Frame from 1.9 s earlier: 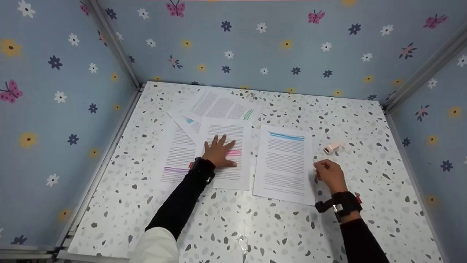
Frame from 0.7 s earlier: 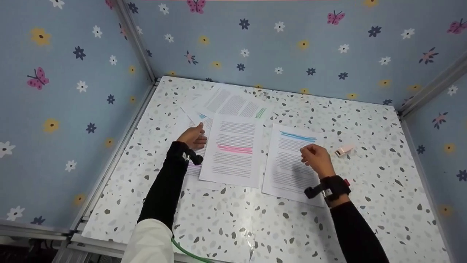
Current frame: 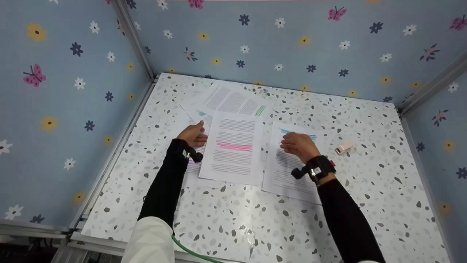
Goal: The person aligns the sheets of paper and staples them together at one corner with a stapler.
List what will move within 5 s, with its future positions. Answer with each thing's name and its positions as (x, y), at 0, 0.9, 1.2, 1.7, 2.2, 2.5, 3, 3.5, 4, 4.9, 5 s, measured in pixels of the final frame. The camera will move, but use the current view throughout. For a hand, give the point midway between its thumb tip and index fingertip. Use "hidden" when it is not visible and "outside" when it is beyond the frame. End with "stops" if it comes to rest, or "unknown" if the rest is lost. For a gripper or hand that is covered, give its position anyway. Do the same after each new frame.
pink-highlighted paper sheet: (234, 147) (234, 146) (233, 146) (235, 147) (236, 146) (240, 142) (259, 138) (276, 146) (290, 149) (303, 152) (304, 154)
left hand: (199, 123) (205, 125) (211, 129) (213, 136) (213, 137) (217, 133) (234, 128) (251, 135) (260, 138) (272, 142) (272, 142)
right hand: (280, 133) (260, 138) (253, 138) (249, 143) (254, 144) (257, 139) (278, 137) (295, 146) (308, 148) (322, 149) (325, 150)

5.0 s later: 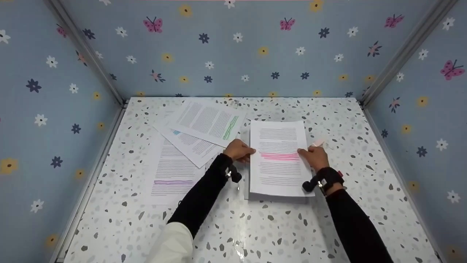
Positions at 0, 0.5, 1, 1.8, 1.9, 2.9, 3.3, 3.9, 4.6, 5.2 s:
pink-highlighted paper sheet: (279, 157) (277, 160) (275, 163) stops
left hand: (248, 150) (245, 154) (243, 157) (242, 158) (242, 158) (242, 158) (242, 157) (238, 143) (239, 144) (220, 122)
right hand: (298, 150) (296, 153) (293, 156) (292, 157) (292, 158) (291, 153) (292, 152) (297, 152) (296, 153) (298, 149)

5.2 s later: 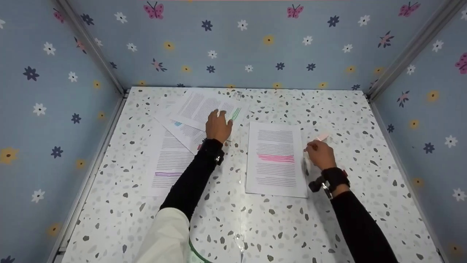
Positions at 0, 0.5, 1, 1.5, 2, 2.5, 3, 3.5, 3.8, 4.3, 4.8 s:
green-highlighted paper sheet: (208, 113) (209, 112) (208, 115) (212, 134) (211, 148) (209, 148) (209, 148) (209, 148) (210, 148) (214, 149) (215, 150)
left hand: (223, 113) (220, 114) (218, 120) (204, 147) (199, 161) (176, 130) (175, 132) (176, 133) (176, 133) (185, 136) (191, 143)
right hand: (301, 143) (315, 148) (315, 148) (304, 147) (293, 148) (252, 127) (238, 135) (236, 137) (234, 137) (229, 137) (230, 140)

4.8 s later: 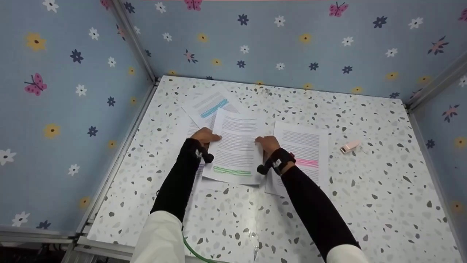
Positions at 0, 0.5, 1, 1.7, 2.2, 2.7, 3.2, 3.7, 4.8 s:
green-highlighted paper sheet: (237, 145) (237, 145) (236, 145) (238, 144) (256, 133) (270, 137) (291, 141) (300, 139) (307, 150)
left hand: (215, 137) (215, 138) (214, 138) (215, 135) (231, 124) (245, 126) (265, 128) (272, 127) (274, 138)
right hand: (254, 137) (254, 139) (255, 138) (255, 139) (273, 129) (288, 131) (308, 133) (318, 133) (327, 142)

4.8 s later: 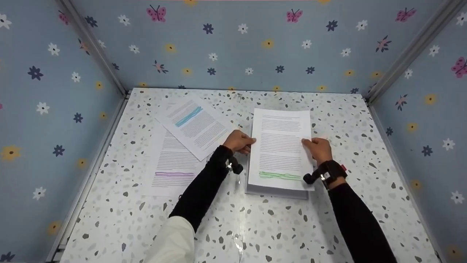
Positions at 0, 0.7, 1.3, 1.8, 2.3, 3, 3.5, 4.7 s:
green-highlighted paper sheet: (281, 148) (278, 155) (275, 158) stops
left hand: (249, 139) (247, 146) (244, 150) (244, 150) (243, 151) (244, 152) (243, 152) (237, 137)
right hand: (298, 139) (298, 148) (295, 151) (295, 151) (295, 151) (294, 149) (294, 149) (301, 149)

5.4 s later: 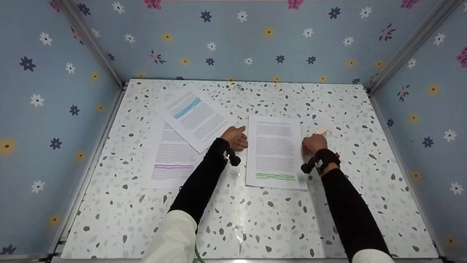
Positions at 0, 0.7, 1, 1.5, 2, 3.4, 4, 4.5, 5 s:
blue-highlighted paper sheet: (195, 118) (195, 118) (195, 118) (193, 116) (195, 116) (209, 121) (211, 126) (212, 133) (214, 140)
left hand: (240, 130) (240, 131) (220, 115) (208, 120) (208, 123) (207, 136) (209, 141) unknown

